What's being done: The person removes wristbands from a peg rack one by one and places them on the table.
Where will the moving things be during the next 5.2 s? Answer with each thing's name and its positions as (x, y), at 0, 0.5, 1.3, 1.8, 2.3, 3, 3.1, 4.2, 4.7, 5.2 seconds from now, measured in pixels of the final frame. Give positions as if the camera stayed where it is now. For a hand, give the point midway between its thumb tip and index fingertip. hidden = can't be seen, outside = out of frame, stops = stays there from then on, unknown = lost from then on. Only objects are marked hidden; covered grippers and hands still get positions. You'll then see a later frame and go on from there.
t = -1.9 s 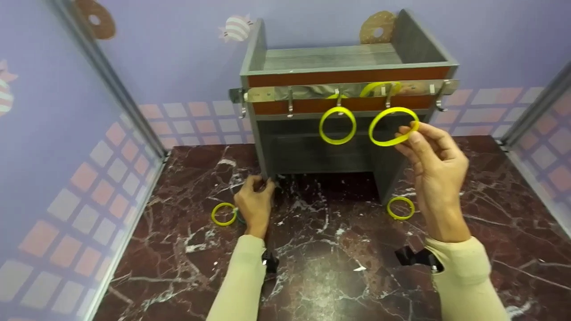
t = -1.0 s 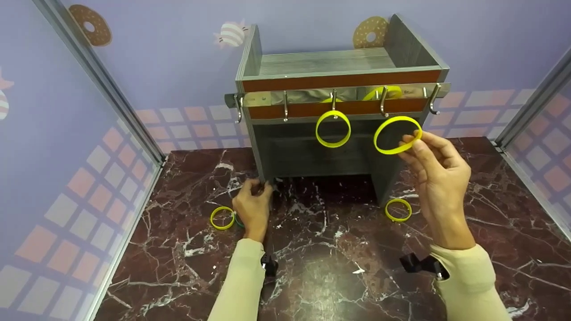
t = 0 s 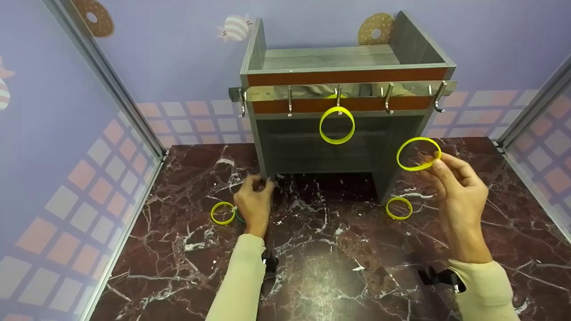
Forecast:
yellow wristband: (418, 153) (430, 158) (438, 170) (437, 178) (438, 187) (434, 195) (434, 195) (428, 207) stops
right hand: (433, 154) (444, 159) (451, 170) (448, 179) (448, 188) (443, 194) (443, 196) (438, 206) (436, 207) (432, 208)

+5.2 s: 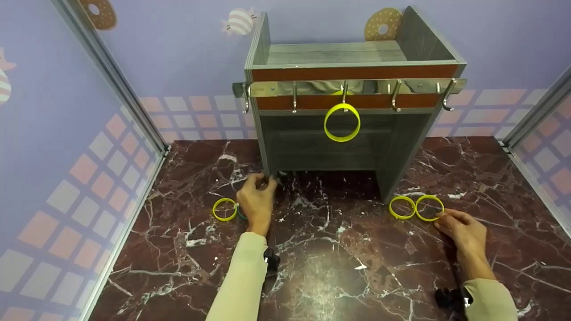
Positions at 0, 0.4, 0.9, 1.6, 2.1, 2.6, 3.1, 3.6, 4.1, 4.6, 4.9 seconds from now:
right hand: (436, 207) (436, 208) (437, 207) (421, 190) (400, 179) (371, 171) (359, 153) (351, 136) (350, 129) (353, 124) (356, 122)

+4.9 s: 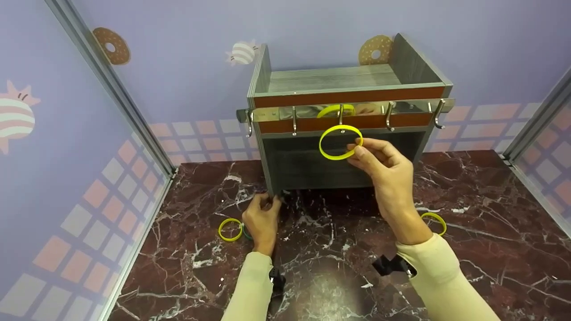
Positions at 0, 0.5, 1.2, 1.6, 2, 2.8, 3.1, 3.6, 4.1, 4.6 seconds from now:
yellow wristband: (341, 143) (344, 147) (353, 153) (372, 160) (389, 168) (440, 184) (459, 190) (467, 200) (468, 212) (464, 220)
right hand: (353, 142) (358, 147) (367, 153) (384, 161) (400, 168) (452, 186) (470, 192) (477, 202) (476, 212) (471, 220)

